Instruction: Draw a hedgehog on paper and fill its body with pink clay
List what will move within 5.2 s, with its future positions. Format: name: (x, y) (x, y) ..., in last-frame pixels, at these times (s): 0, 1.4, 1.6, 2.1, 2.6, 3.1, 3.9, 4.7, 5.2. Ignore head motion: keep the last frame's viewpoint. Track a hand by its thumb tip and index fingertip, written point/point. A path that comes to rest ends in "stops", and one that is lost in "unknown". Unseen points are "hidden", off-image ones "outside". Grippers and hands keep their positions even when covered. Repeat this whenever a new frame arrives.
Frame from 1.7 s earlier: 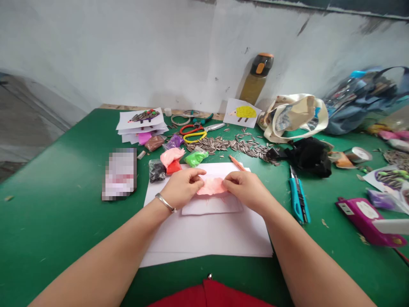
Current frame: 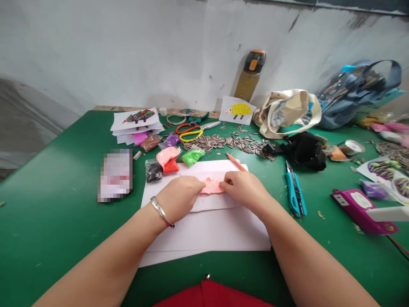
left hand: (197, 190)/(203, 192) (209, 200)/(209, 200) (207, 201)/(211, 197) (208, 203)/(207, 203) stops
right hand: (225, 183)/(228, 191) (226, 196)/(218, 196) (223, 188)/(213, 183) (230, 181)/(215, 175) (231, 181)/(216, 179) (232, 185)/(218, 186) (240, 186)/(226, 188) (239, 191)/(229, 196) (244, 189)/(226, 190)

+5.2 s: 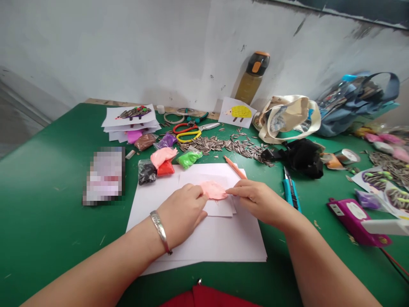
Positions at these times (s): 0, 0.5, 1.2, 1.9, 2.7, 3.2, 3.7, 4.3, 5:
flattened pink clay piece: (213, 190) (213, 190) (209, 187) (213, 191) (206, 188) (201, 190) (192, 192) (196, 191) (196, 194)
small white paper with hedgehog sketch: (207, 195) (207, 195) (207, 195) (207, 196) (201, 194) (196, 196) (188, 198) (194, 198) (194, 200)
left hand: (204, 212)/(204, 209) (206, 211)/(204, 208) (205, 212)/(205, 207) (206, 209)/(203, 210) (196, 187)/(194, 194) (180, 181)/(183, 185) (180, 188)/(178, 199) (186, 191)/(185, 198) (188, 201)/(188, 198)
right hand: (242, 196)/(223, 196) (235, 193)/(222, 192) (215, 195)/(213, 198) (251, 190)/(245, 192) (229, 187)/(222, 188) (227, 191)/(212, 184) (198, 194)/(194, 198) (208, 192)/(196, 187) (203, 195)/(194, 194)

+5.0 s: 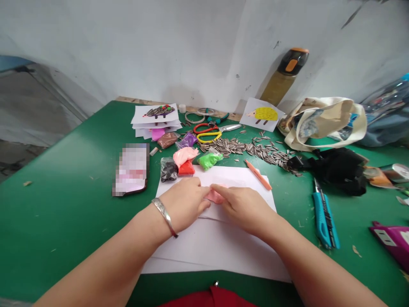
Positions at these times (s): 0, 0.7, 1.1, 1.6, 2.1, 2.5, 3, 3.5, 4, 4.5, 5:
right hand: (223, 198)/(213, 196) (231, 207)/(212, 194) (230, 209)/(211, 194) (230, 211)/(210, 193) (228, 210)/(210, 194) (229, 209)/(216, 198) (229, 206)/(215, 197) (235, 201)/(223, 189) (236, 200)/(224, 190) (229, 201)/(218, 188) (240, 204)/(224, 186)

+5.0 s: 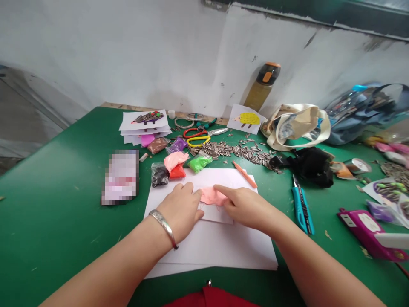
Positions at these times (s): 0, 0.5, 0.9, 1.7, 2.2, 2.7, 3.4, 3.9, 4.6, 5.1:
right hand: (229, 203)/(214, 188) (232, 202)/(215, 189) (236, 202)/(220, 184) (236, 205)/(216, 193) (243, 203)/(222, 189) (240, 203)/(220, 188) (242, 202)/(221, 191) (241, 199)/(222, 189) (240, 202)/(223, 193) (230, 199)/(215, 186)

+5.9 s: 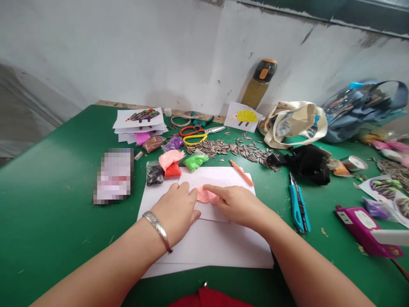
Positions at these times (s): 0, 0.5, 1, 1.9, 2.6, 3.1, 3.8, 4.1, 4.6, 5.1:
left hand: (197, 211)/(194, 203) (199, 209)/(195, 202) (197, 206)/(193, 199) (204, 212)/(204, 204) stops
right hand: (219, 199)/(204, 187) (230, 195)/(218, 189) (233, 196)/(219, 184) (237, 202)/(217, 191) (238, 202)/(219, 193) (242, 200)/(221, 190) (238, 202)/(219, 190) (235, 199)/(219, 182) (227, 198)/(211, 184) (238, 185)/(226, 178)

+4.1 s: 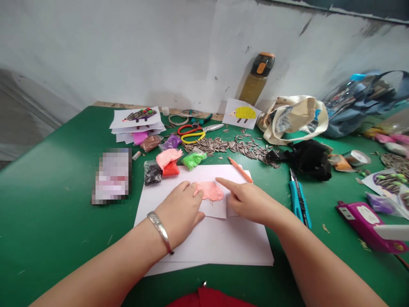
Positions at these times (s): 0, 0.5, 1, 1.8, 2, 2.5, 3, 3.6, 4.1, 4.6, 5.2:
left hand: (201, 212)/(201, 202) (202, 213)/(202, 200) (202, 211)/(201, 202) (205, 203)/(207, 185) (205, 203)/(206, 188) (205, 202)/(206, 188) (205, 202)/(206, 189) (205, 204)/(206, 187) (204, 206)/(207, 191) (204, 207)/(208, 195) (201, 202)/(200, 200)
right hand: (233, 197)/(216, 180) (225, 196)/(209, 182) (235, 182)/(224, 176) (240, 197)/(220, 189) (237, 196)/(221, 189) (239, 200)/(219, 191) (243, 201)/(219, 193) (233, 203)/(212, 191) (229, 202)/(208, 189) (228, 202)/(207, 188) (224, 206)/(204, 193)

